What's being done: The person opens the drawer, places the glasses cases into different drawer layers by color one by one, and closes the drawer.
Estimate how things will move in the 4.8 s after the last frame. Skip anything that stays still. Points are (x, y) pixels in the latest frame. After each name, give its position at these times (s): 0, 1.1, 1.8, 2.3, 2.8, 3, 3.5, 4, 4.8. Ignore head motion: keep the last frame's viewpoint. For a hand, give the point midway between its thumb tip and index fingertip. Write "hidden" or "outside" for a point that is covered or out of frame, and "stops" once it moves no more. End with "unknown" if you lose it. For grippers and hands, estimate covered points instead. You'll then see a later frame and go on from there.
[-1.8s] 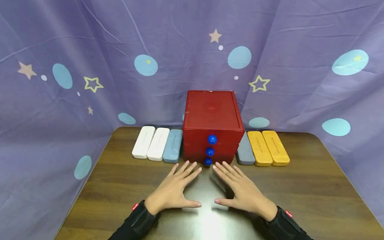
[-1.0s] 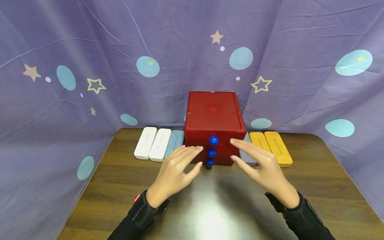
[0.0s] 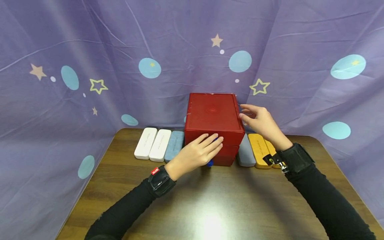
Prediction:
red drawer with blue knob: (214, 139) (214, 138) (214, 144) (215, 155) (215, 164) stops
left hand: (221, 147) (221, 144) (223, 150) (223, 166) (224, 178) (224, 179) (224, 178) (225, 178) (224, 175)
right hand: (244, 110) (240, 111) (240, 111) (240, 111) (239, 118) stops

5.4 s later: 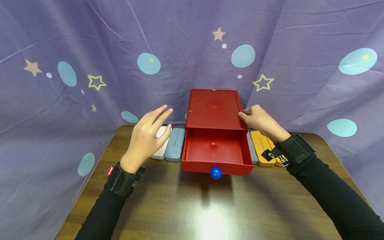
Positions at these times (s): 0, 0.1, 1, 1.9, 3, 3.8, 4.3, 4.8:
left hand: (173, 117) (167, 116) (151, 131) (150, 136) (148, 141) stops

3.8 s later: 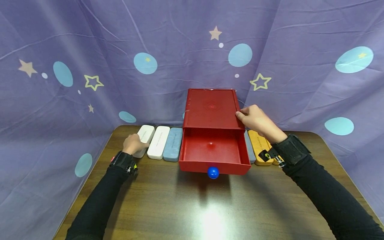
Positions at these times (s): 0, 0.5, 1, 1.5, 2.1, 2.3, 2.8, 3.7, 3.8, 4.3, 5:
white glasses case: (143, 141) (142, 142) (141, 142) (143, 139) (151, 126) (156, 125) (174, 128) (204, 138) (207, 140) (213, 143) (214, 144)
left hand: (145, 143) (145, 143) (146, 144) (148, 140) (157, 129) (162, 128) (179, 129) (208, 143) (211, 145) (220, 149) (223, 148)

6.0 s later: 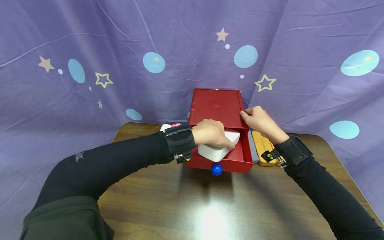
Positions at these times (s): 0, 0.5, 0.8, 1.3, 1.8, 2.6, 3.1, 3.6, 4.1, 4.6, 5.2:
white glasses case: (219, 145) (223, 144) (225, 143) (227, 144) stops
left hand: (229, 145) (234, 139) (238, 138) (240, 139) (239, 141) (238, 140) (240, 141) (237, 138) (230, 136) (218, 129) (205, 111)

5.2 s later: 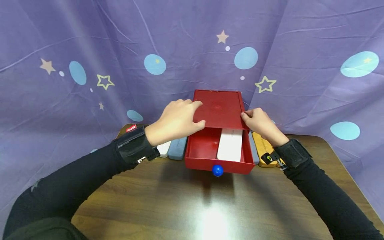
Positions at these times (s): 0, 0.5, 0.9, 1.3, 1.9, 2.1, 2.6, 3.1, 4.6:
white glasses case: (163, 148) (163, 148) (163, 148) (163, 148) (165, 141) stops
left hand: (205, 113) (185, 113) (172, 122) (168, 132) (168, 145) stops

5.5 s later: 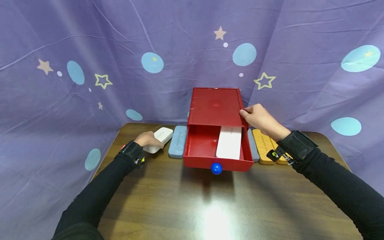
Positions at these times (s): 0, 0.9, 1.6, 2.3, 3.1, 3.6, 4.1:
white glasses case: (158, 140) (153, 134) (156, 121) (179, 126) (191, 134) (193, 138) (194, 141)
left hand: (161, 144) (157, 139) (157, 126) (178, 131) (191, 140) (192, 143) (193, 147)

